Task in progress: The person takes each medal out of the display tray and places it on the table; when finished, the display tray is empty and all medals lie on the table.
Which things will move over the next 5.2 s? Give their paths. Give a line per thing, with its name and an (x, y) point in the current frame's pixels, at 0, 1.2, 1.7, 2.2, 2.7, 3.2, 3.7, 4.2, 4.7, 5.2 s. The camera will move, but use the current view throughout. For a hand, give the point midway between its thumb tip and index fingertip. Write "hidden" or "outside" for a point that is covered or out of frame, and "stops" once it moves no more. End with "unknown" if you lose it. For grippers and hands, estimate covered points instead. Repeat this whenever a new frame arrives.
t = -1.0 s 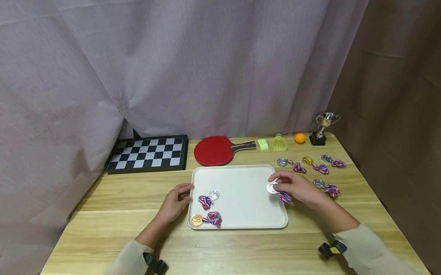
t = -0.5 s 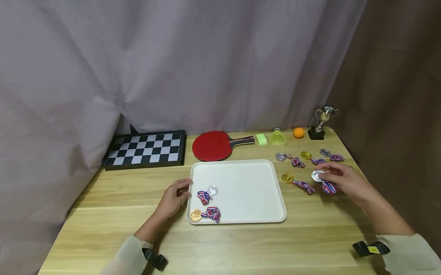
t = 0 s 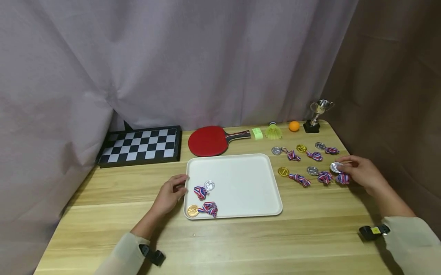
silver medal with striped ribbon: (207, 188) (207, 188) (207, 188) (207, 188) (207, 188) (209, 187) (225, 182) (264, 184) (295, 198) (295, 200)
right hand: (342, 164) (324, 155) (266, 167) (223, 179) (216, 186) (220, 182) (228, 174) (262, 174) (294, 192) (295, 194)

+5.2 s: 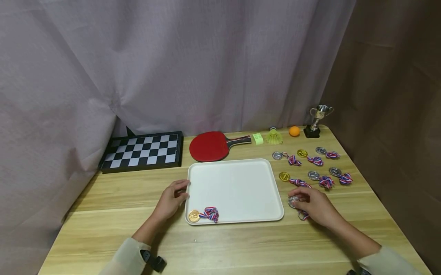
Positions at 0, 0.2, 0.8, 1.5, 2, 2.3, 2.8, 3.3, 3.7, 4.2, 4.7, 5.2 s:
bronze-gold medal with striped ribbon: (198, 215) (198, 215) (198, 215) (198, 215) (198, 215) (197, 216) (199, 215) (204, 209) (230, 204) (284, 196) (327, 199) (329, 199)
right hand: (296, 199) (295, 198) (292, 191) (238, 196) (205, 210) (204, 214) (205, 215) (208, 209) (233, 204) (286, 192) (331, 195) (330, 197)

